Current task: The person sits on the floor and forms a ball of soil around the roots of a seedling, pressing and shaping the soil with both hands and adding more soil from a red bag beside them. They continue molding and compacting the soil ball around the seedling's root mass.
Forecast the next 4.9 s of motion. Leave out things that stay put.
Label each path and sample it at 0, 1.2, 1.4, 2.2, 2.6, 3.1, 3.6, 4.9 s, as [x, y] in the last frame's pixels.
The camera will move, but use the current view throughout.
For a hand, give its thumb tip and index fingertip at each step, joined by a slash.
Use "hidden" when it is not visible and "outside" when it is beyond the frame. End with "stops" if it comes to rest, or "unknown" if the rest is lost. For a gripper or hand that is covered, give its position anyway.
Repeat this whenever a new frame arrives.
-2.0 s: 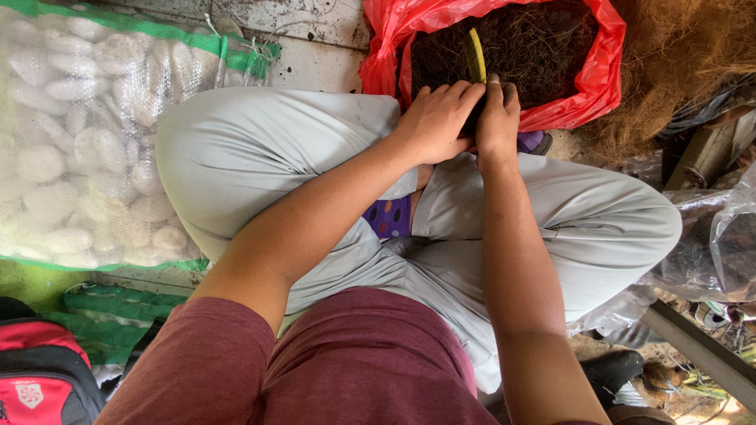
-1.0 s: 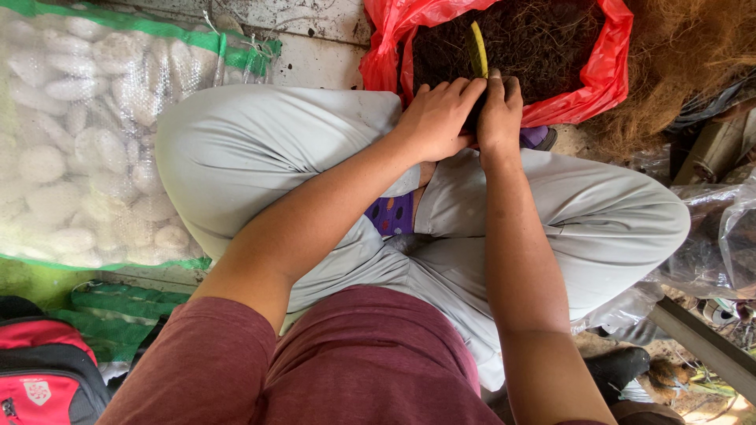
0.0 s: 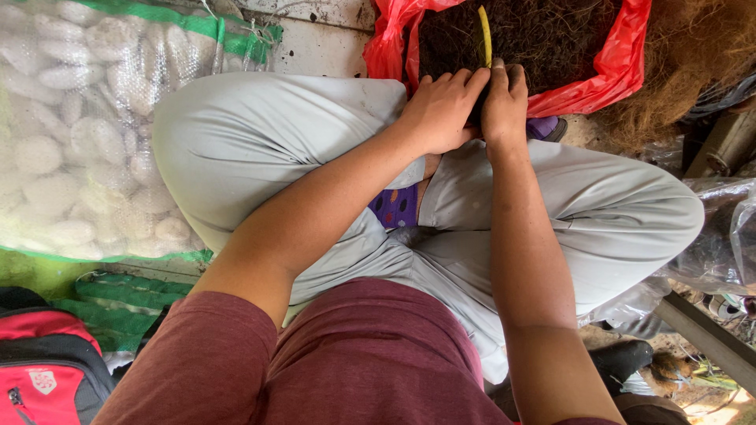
seedling with soil root ball: [484, 80] [502, 72] [505, 76] [497, 78] [502, 74] [503, 74] [505, 77] [518, 74]
left hand: [470, 135]/[483, 69] [491, 114]/[509, 46] [487, 114]/[516, 49] [494, 120]/[499, 21] [491, 115]/[507, 30] [490, 116]/[508, 30] [491, 118]/[517, 42] [496, 123]/[525, 70]
right hand: [500, 64]/[491, 71] [529, 53]/[530, 42] [543, 51]/[528, 47] [516, 56]/[503, 50] [526, 52]/[511, 46] [524, 52]/[517, 43] [533, 57]/[526, 37] [528, 58]/[552, 16]

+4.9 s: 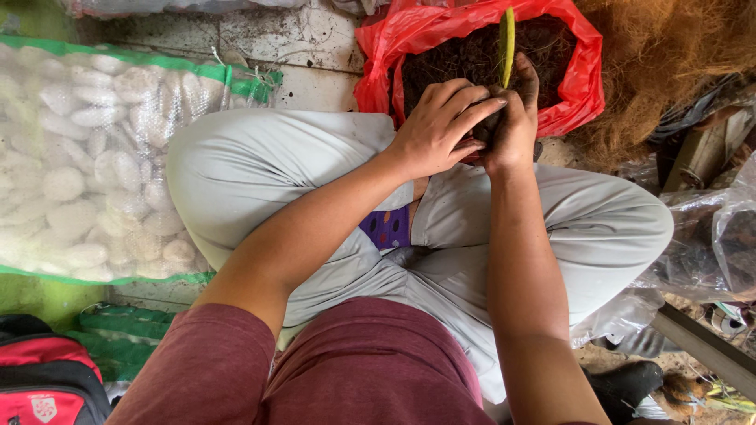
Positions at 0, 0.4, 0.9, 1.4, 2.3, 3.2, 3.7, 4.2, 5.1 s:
left hand: [479, 147]/[498, 99] [480, 135]/[492, 85] [477, 144]/[497, 96] [477, 146]/[499, 98] [483, 139]/[494, 87] [479, 132]/[488, 95] [481, 146]/[478, 111] [478, 141]/[484, 111] [476, 141]/[481, 108]
right hand: [502, 90]/[520, 54] [509, 79]/[532, 51] [500, 89]/[519, 50] [506, 87]/[522, 50] [518, 88]/[506, 78] [525, 71]/[526, 64] [510, 86]/[513, 67] [510, 86]/[504, 83] [505, 90]/[507, 77]

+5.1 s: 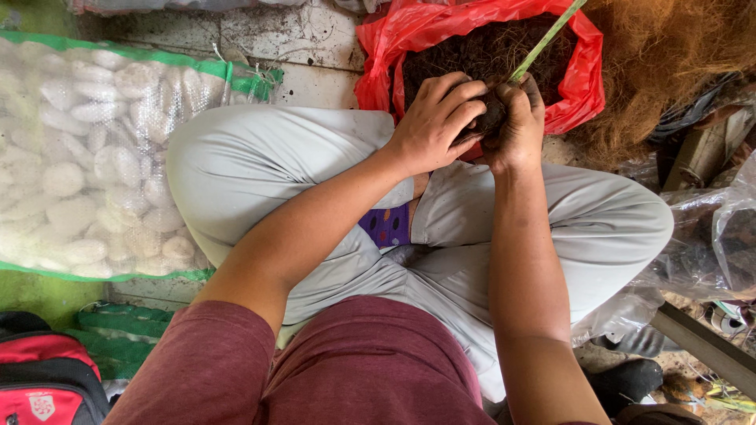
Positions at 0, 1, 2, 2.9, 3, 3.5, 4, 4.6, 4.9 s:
seedling with soil root ball: [494, 106] [494, 103] [489, 96] [480, 92] [477, 93] [445, 70] [435, 73] stops
left hand: [476, 139]/[481, 106] [479, 140]/[477, 104] [478, 123]/[474, 80] [464, 98]/[465, 68] [470, 106]/[468, 72] [437, 69]/[424, 51] [426, 71]/[423, 57] [429, 77]/[421, 55] [432, 76]/[422, 53]
right hand: [505, 88]/[507, 75] [524, 81]/[504, 78] [505, 81]/[521, 61] [502, 82]/[501, 69] [493, 83]/[497, 70] [514, 64]/[512, 52] [465, 71]/[510, 27] [462, 97]/[464, 81] [458, 102]/[467, 61]

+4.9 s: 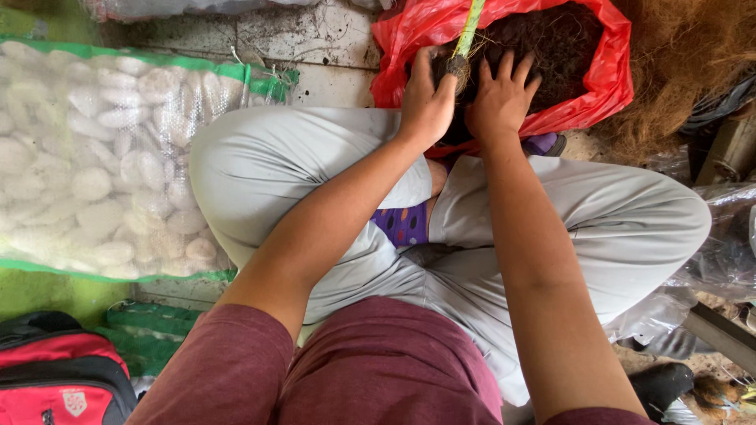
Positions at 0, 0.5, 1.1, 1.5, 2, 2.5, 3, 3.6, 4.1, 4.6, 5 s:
seedling with soil root ball: [455, 71] [459, 70] [458, 71] [468, 76] [473, 77] [475, 75] [473, 71] [476, 72] [468, 73] stops
left hand: [449, 72]/[439, 49] [454, 73]/[443, 50] [463, 73]/[459, 64] [460, 60]/[475, 56] [468, 44]/[484, 32] [472, 50]/[483, 53] [481, 50]/[482, 44] [483, 59]/[483, 51] [477, 57]/[478, 51] [477, 68]/[477, 58] [482, 63]/[478, 51]
right hand: [475, 98]/[485, 55] [482, 98]/[475, 81] [546, 49]/[556, 29] [485, 70]/[483, 59] [476, 100]/[485, 40] [473, 121]/[481, 77] [479, 113]/[495, 76] [474, 107]/[498, 81] [468, 111]/[473, 92] [470, 107]/[480, 89] [472, 103]/[480, 88]

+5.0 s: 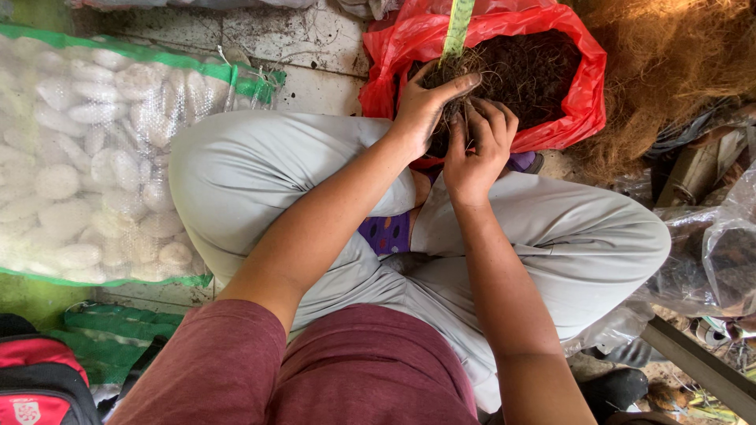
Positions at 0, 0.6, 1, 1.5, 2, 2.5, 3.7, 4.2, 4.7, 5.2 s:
seedling with soil root ball: [455, 90] [455, 87] [455, 85] [463, 85] [441, 105] [432, 112] stops
left hand: [468, 80]/[464, 67] [466, 86]/[461, 70] [465, 77]/[463, 67] [470, 78]/[475, 69] [449, 98]/[449, 88] [448, 103]/[444, 93] [435, 100]/[439, 90] [432, 100]/[437, 94] [427, 89]/[436, 79] [418, 88]/[438, 83]
right hand: [457, 118]/[465, 104] [458, 120]/[474, 104] [458, 123]/[471, 101] [469, 125]/[480, 113] [434, 167]/[439, 148] [424, 174]/[431, 150] [417, 183]/[429, 149] [410, 177]/[431, 133] [412, 173]/[439, 130] [425, 158]/[448, 117]

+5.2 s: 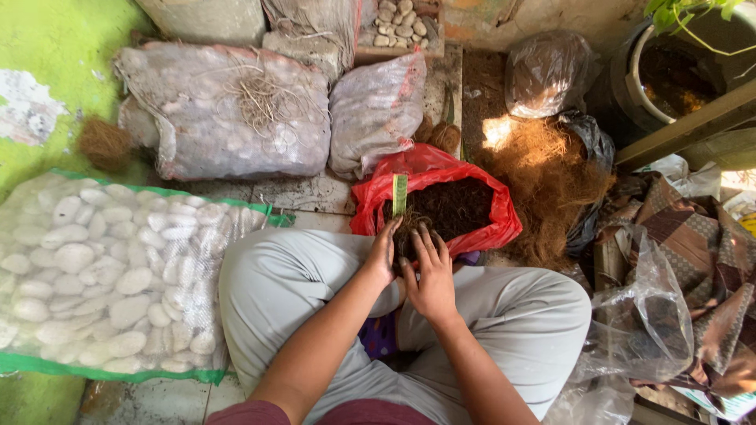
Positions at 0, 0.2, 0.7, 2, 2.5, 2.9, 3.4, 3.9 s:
left hand: [392, 220]/[406, 217] [397, 219]/[409, 220] [407, 225]/[413, 221] [392, 217]/[400, 219] [391, 218]/[400, 221] [392, 218]/[400, 220] [403, 223]/[408, 225] [406, 221]/[410, 220]
right hand: [403, 264]/[415, 232] [406, 264]/[415, 235] [409, 268]/[425, 237] [405, 273]/[407, 250] [403, 274]/[407, 250] [413, 274]/[406, 252] stops

